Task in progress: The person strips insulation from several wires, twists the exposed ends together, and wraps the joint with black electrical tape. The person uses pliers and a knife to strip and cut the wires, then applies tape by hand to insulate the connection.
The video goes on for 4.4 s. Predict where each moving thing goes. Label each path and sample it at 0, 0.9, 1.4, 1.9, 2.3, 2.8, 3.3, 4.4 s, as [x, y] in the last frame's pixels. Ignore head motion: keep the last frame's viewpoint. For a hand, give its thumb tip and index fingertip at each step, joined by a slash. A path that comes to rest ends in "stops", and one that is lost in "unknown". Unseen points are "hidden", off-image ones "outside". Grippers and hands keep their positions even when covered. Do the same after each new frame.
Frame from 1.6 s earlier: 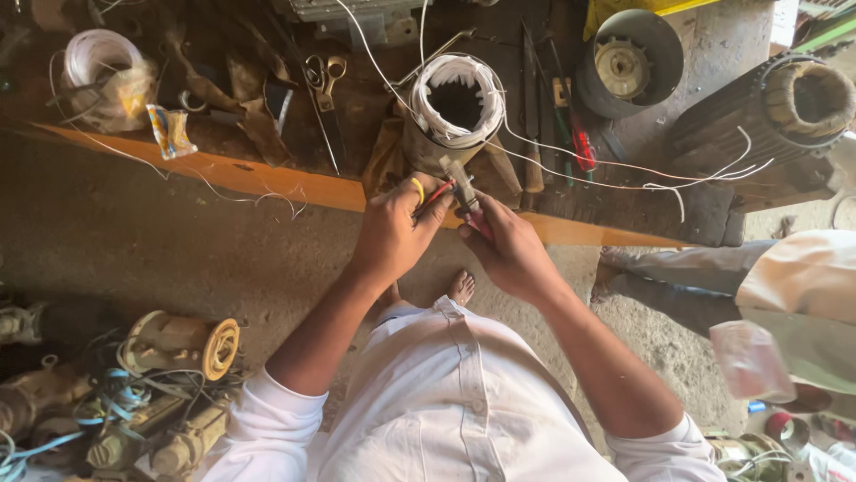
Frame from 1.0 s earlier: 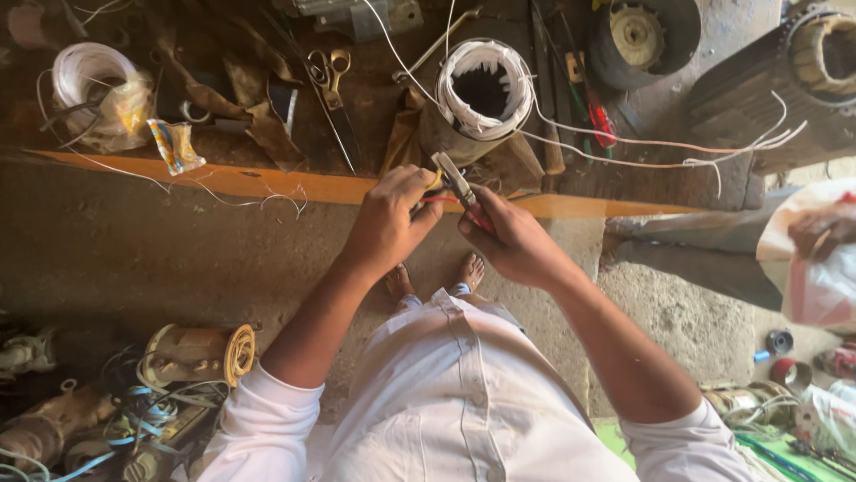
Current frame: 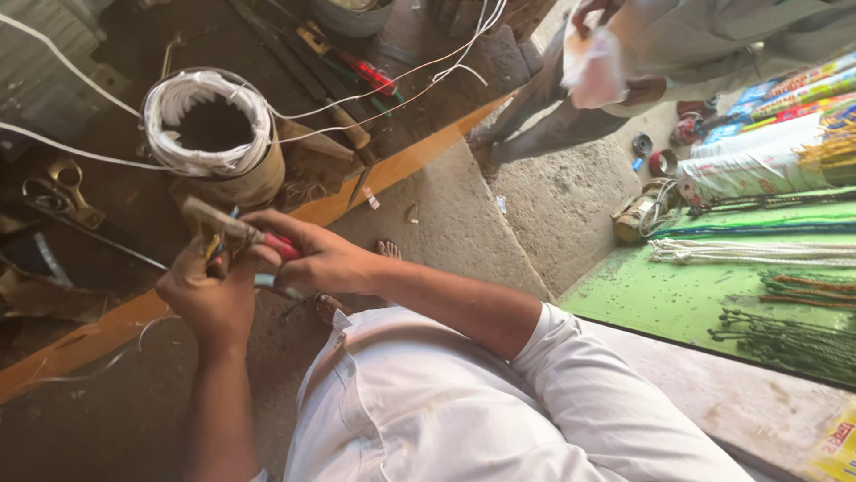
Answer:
red-handled pliers: [254, 237] [303, 211] [318, 204] [296, 215] [297, 216] [298, 220] [306, 219] [295, 247]
short cable with red, yellow and blue wires: [218, 254] [245, 235] [222, 240] [237, 254] [216, 254] [230, 268] stops
left hand: [271, 244]/[245, 248] [258, 233]/[266, 214] [213, 238]/[226, 235] [246, 237]/[240, 238] [220, 246]/[229, 230] [251, 243]/[244, 227] [253, 240]/[249, 240] [248, 253]/[232, 248]
right hand: [283, 284]/[239, 227] [288, 255]/[279, 222] [320, 234]/[300, 206] [301, 249]/[288, 229] [300, 244]/[286, 232] [301, 250]/[305, 242] [303, 236]/[313, 215] [294, 276]/[282, 245]

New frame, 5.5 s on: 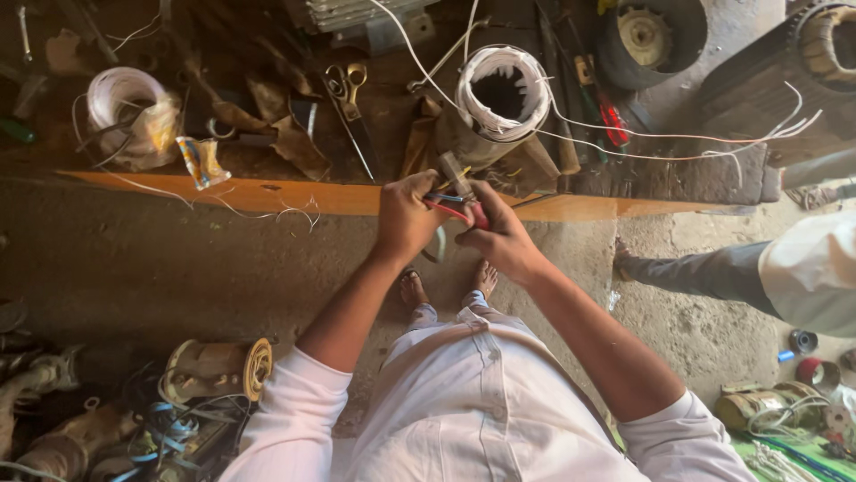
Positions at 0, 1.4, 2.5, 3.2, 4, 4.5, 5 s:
red-handled pliers: [468, 199] [489, 198] [504, 189] [464, 208] [457, 208] [480, 215] [542, 234]
short cable with red, yellow and blue wires: [428, 201] [426, 167] [408, 182] [419, 193] [431, 204] [432, 205] [415, 190]
left hand: [469, 211]/[449, 188] [424, 164]/[437, 165] [418, 183]/[411, 181] [438, 188]/[428, 184] [467, 218]/[448, 198] [471, 207]/[440, 214] [408, 176]/[420, 183]
right hand: [460, 237]/[463, 189] [485, 218]/[488, 170] [495, 218]/[493, 196] [457, 233]/[465, 212] [453, 240]/[449, 195] [459, 242]/[458, 197] [525, 261]/[532, 223]

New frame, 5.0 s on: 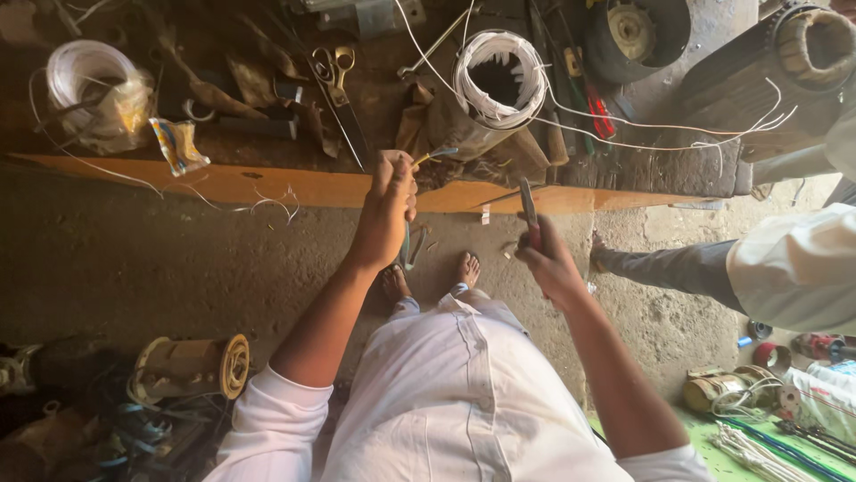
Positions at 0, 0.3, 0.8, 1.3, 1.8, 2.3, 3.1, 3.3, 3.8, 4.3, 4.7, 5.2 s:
red-handled pliers: [532, 225] [551, 238] [598, 167] [559, 93] stops
short cable with red, yellow and blue wires: [408, 178] [425, 175] [410, 196] [445, 194] [494, 202] [500, 138] [511, 182] [508, 181] [507, 183] [509, 181] [524, 204] [527, 197]
pair of white stator lead wires: [655, 138] [655, 138] [655, 138] [655, 138] [655, 138] [637, 139] [546, 188] [543, 186] [547, 193] stops
left hand: [401, 163]/[413, 172] [430, 171]/[426, 177] [408, 184]/[416, 189] [451, 179]/[445, 180] [497, 209]/[493, 200] [505, 139]/[498, 117] [542, 173]/[534, 183] [542, 174]/[534, 180] [540, 174]/[533, 179] [547, 184]/[517, 170] [544, 196]/[535, 196] [544, 187]/[537, 188]
right hand: [514, 251]/[521, 214] [533, 258]/[538, 224] [587, 190]/[593, 143] [538, 214]/[530, 205] [526, 207]/[518, 191] [587, 134]/[585, 121] [551, 198]/[554, 186] [549, 193]/[552, 183] [558, 203]/[548, 196] stops

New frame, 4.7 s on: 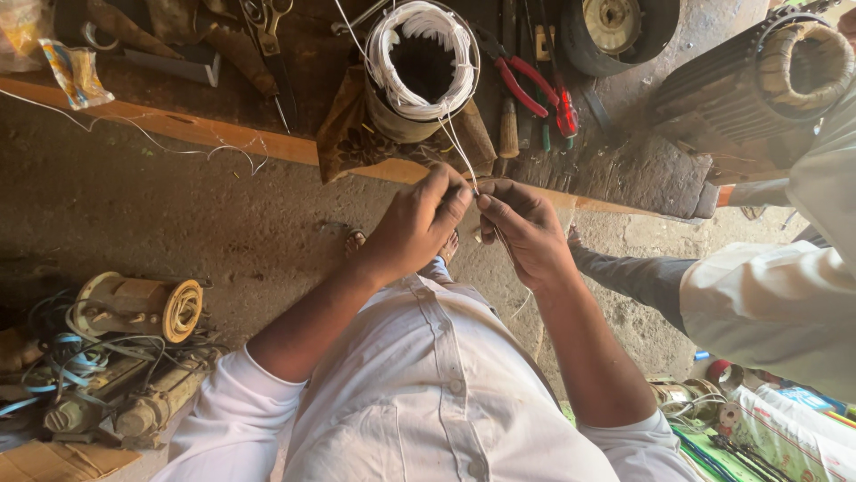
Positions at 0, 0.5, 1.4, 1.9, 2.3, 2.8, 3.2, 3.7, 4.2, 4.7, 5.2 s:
short cable with red, yellow and blue wires: [448, 198] [452, 190] [463, 185] [459, 177] stops
pair of white stator lead wires: [476, 191] [478, 190] [488, 174] [488, 165] [489, 175] [488, 165] [493, 165] [483, 171] [491, 172] [490, 163] [491, 173]
left hand: [469, 193]/[463, 190] [471, 183]/[466, 182] [484, 184]/[479, 186] [480, 175]/[467, 167] [484, 178]/[473, 173] [485, 174]/[476, 172] [491, 171]/[480, 170] [481, 178]/[471, 166] [480, 177]/[469, 169] [482, 171]/[474, 165] [485, 172]/[475, 165]
right hand: [488, 200]/[481, 194] [487, 200]/[480, 191] [502, 192]/[489, 183] [496, 158]/[494, 171] [513, 179]/[520, 169] [490, 174]/[492, 160] [503, 178]/[504, 172] [493, 197]/[506, 166] [502, 175]/[487, 183] [494, 176]/[498, 160] [499, 184]/[487, 197]

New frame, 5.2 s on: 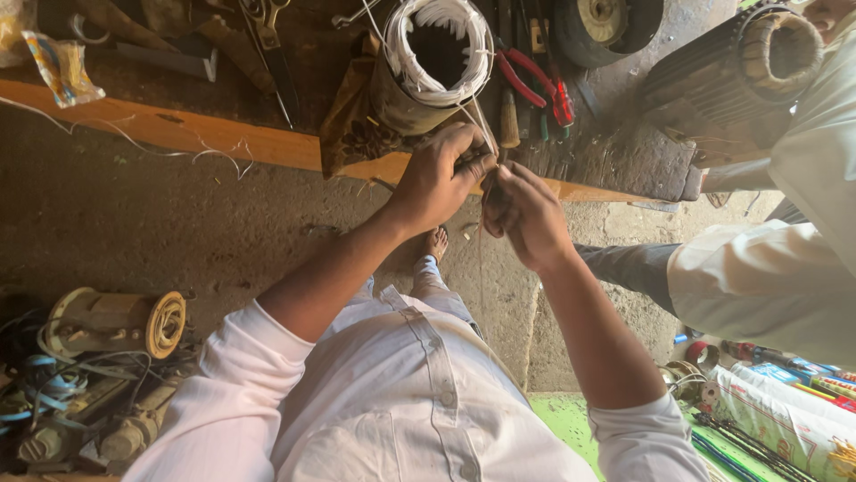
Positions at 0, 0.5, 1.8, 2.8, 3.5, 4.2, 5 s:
right hand: [505, 172]/[493, 185] [498, 165]/[506, 158] [500, 184]/[511, 160] [508, 168]/[511, 172] [513, 162]/[509, 162] [499, 176]/[505, 167] [497, 173]/[501, 170]

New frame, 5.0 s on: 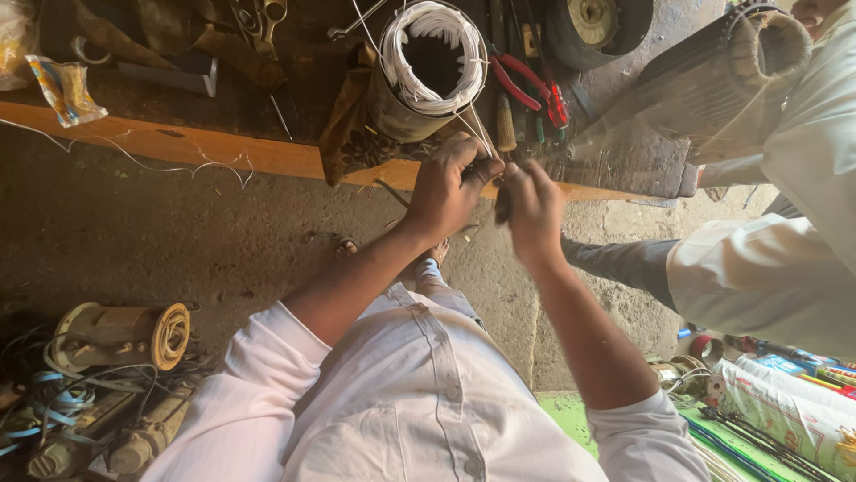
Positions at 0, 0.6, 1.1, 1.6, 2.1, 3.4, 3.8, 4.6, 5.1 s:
red-handled pliers: [511, 74] [511, 74] [511, 74] [511, 74] [511, 74] [575, 45] [647, 163] [579, 163] [521, 193]
short cable with red, yellow and blue wires: [469, 170] [467, 171] [469, 170] [466, 170] [456, 173] [444, 184] stops
pair of white stator lead wires: [502, 161] [499, 162] [500, 161] [497, 165] [485, 170] [466, 163] stops
green-handled long-nose pliers: [539, 114] [539, 114] [539, 114] [539, 114] [539, 114] [539, 114] [530, 91] [455, 215] [431, 223]
left hand: [504, 161]/[489, 161] [503, 164]/[484, 164] [503, 162]/[483, 162] [501, 163]/[484, 160] [494, 161]/[478, 169] [559, 179]/[548, 160] [558, 119]/[545, 86] [457, 240]/[447, 244] [432, 236]/[415, 244]
right hand: [495, 177]/[498, 174] [496, 182]/[504, 174] [506, 190]/[514, 175] [502, 184]/[497, 184] [488, 188]/[492, 183] [560, 50]/[559, 44] [625, 183]/[617, 180] [553, 192]/[554, 184] [527, 217]/[525, 200]

